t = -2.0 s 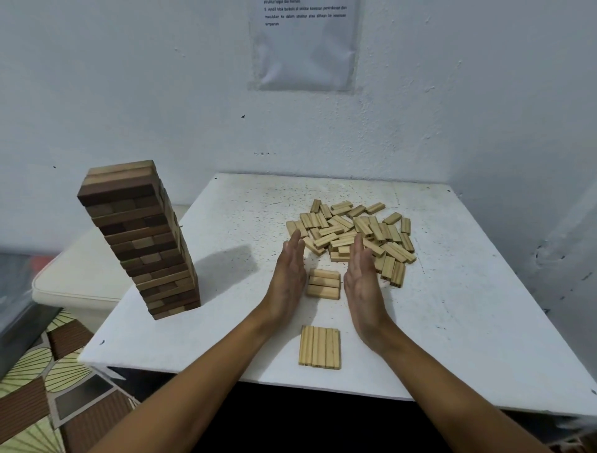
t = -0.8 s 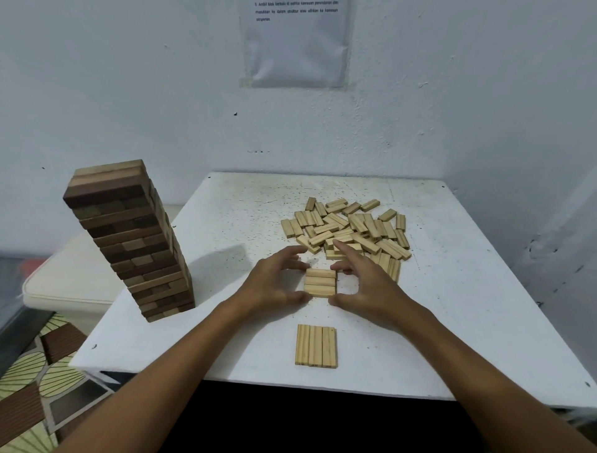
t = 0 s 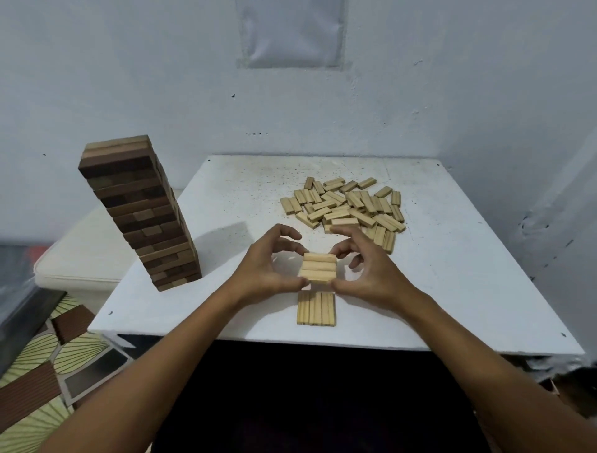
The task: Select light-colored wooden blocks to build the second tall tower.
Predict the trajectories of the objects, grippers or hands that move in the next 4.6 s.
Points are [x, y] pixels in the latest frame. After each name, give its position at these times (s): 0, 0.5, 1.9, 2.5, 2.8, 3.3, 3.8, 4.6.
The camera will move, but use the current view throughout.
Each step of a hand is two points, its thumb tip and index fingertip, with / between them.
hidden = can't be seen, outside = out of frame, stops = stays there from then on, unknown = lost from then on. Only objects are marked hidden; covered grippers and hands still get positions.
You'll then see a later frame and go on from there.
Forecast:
row of three light wooden blocks: [318, 267] [317, 302] stops
row of three light wooden blocks: hidden hidden hidden hidden [378, 237] [373, 249] [367, 261] [367, 267]
left hand: [308, 282]/[300, 241] [309, 320]/[301, 275] [306, 320]/[306, 279] [335, 252]/[337, 241] [369, 247]/[370, 237] [362, 255]/[370, 258] [357, 249]/[353, 246] [363, 278]/[366, 249]
right hand: [329, 284]/[329, 229] [326, 319]/[326, 259] [322, 322]/[321, 261] [368, 257]/[365, 235] [380, 248]/[378, 230] [379, 263]/[372, 248] [362, 269]/[357, 245] [372, 280]/[367, 244]

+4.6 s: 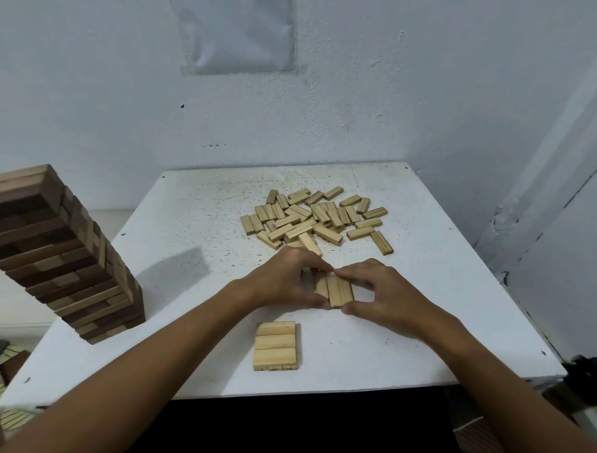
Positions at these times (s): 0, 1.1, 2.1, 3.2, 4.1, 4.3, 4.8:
row of three light wooden blocks: [334, 290] [305, 286] [276, 335] stops
left hand: [330, 304]/[333, 269] [304, 304]/[301, 240] [275, 360]/[272, 287] [270, 369]/[267, 295] [272, 366]/[270, 299] [271, 365]/[271, 295] [277, 365]/[272, 291]
right hand: [339, 305]/[332, 264] [306, 307]/[307, 261] [274, 359]/[273, 308] [283, 366]/[277, 289] [280, 369]/[278, 284] stops

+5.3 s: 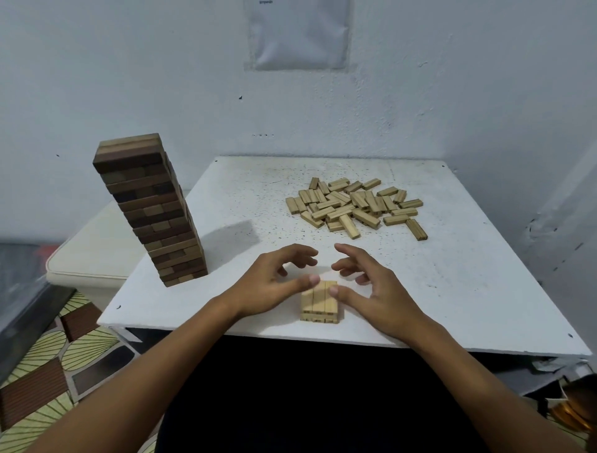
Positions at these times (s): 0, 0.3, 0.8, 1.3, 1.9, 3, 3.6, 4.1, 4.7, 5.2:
row of three light wooden blocks: hidden hidden [334, 218] [318, 244] [321, 243] [313, 243] stops
left hand: [318, 274]/[319, 253] [320, 233]/[319, 223] [325, 219]/[329, 219] [296, 249]/[300, 250] [312, 262]/[310, 256] [318, 258]/[316, 225] [322, 261]/[322, 220] [299, 225]/[301, 203] [281, 205]/[293, 199] [300, 265]/[299, 216]
right hand: [328, 288]/[333, 244] [344, 240]/[342, 216] [340, 221]/[335, 206] [332, 251]/[320, 239] [326, 242]/[331, 240] [325, 257]/[318, 239] [322, 252]/[320, 246] [334, 207]/[325, 203] [328, 204]/[318, 195] [319, 263]/[315, 209]

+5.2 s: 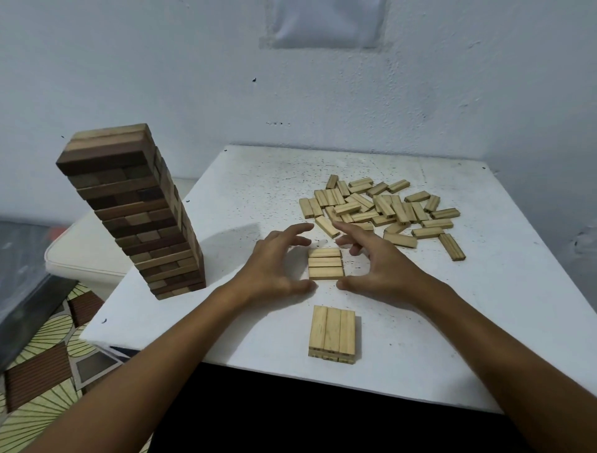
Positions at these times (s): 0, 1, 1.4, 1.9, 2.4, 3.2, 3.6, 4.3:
row of three light wooden blocks: [326, 263] [329, 254] [335, 294] [335, 323] stops
left hand: [312, 285]/[313, 226] [322, 273]/[315, 220] [324, 315]/[319, 257] [319, 344]/[315, 287] [319, 346]/[319, 293] [319, 348]/[321, 297] [321, 344]/[321, 298] [338, 244]/[334, 226]
right hand: [334, 283]/[333, 218] [337, 274]/[338, 212] [339, 316]/[349, 247] [338, 346]/[350, 278] [338, 346]/[347, 278] [337, 348]/[347, 281] [333, 350]/[345, 281] [354, 246]/[354, 219]

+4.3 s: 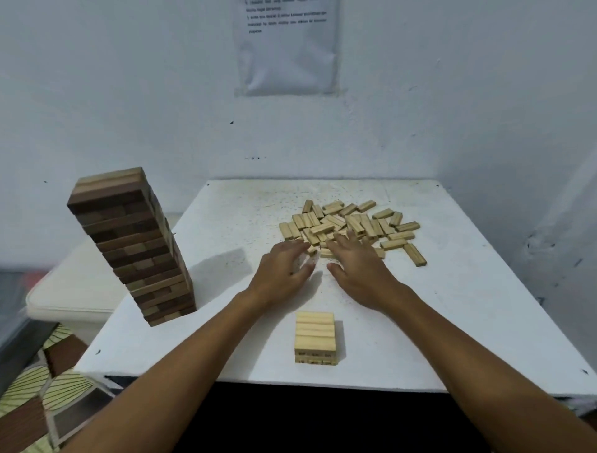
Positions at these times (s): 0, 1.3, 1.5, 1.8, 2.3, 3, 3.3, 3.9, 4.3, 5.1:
row of three light wooden blocks: hidden [321, 275] [320, 275] [317, 278] [318, 278] [317, 278] [318, 278] [316, 264] [317, 287] [316, 321]
left hand: [315, 259]/[311, 244] [298, 280]/[299, 274] [302, 280]/[304, 272] [306, 288]/[308, 282] [320, 294]/[316, 264] [317, 293]/[315, 253] [317, 292]/[316, 252] [314, 281]/[306, 234] [317, 309]/[308, 249] [314, 343]/[307, 284]
right hand: [330, 261]/[329, 237] [332, 275]/[322, 261] [318, 280]/[319, 258] [322, 289]/[310, 261] [325, 288]/[321, 256] [323, 289]/[320, 256] [322, 290]/[319, 254] [324, 280]/[312, 240] [321, 307]/[312, 258] [320, 343]/[311, 293]

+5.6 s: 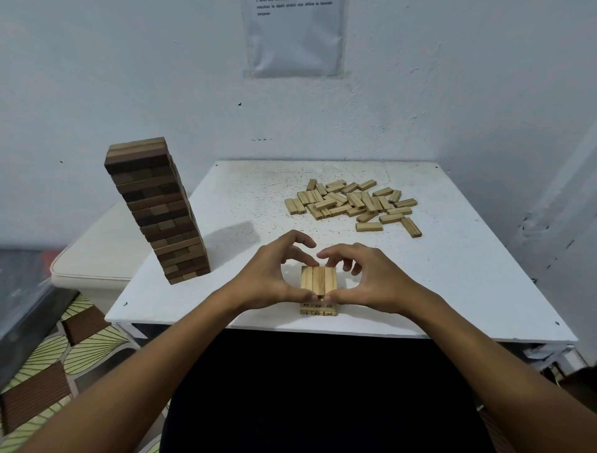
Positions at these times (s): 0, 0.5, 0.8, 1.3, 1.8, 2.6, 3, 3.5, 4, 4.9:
row of three light wooden blocks: hidden hidden hidden hidden hidden [329, 230] [323, 228] [321, 238] [319, 249] [316, 243]
left hand: [316, 296]/[313, 249] [317, 297]/[318, 250] [317, 297]/[318, 250] [312, 243]/[312, 235] [332, 232]/[331, 210] [325, 241]/[323, 247] [317, 248]/[317, 245] [306, 252]/[304, 249] [316, 256]/[314, 234] [317, 249]/[323, 219]
right hand: [322, 297]/[315, 253] [323, 298]/[315, 255] [323, 298]/[315, 256] [336, 260]/[332, 242] [354, 235]/[353, 217] [340, 251]/[329, 242] [332, 244]/[320, 233] [330, 241]/[316, 230] [328, 260]/[311, 243] [326, 243]/[324, 234]

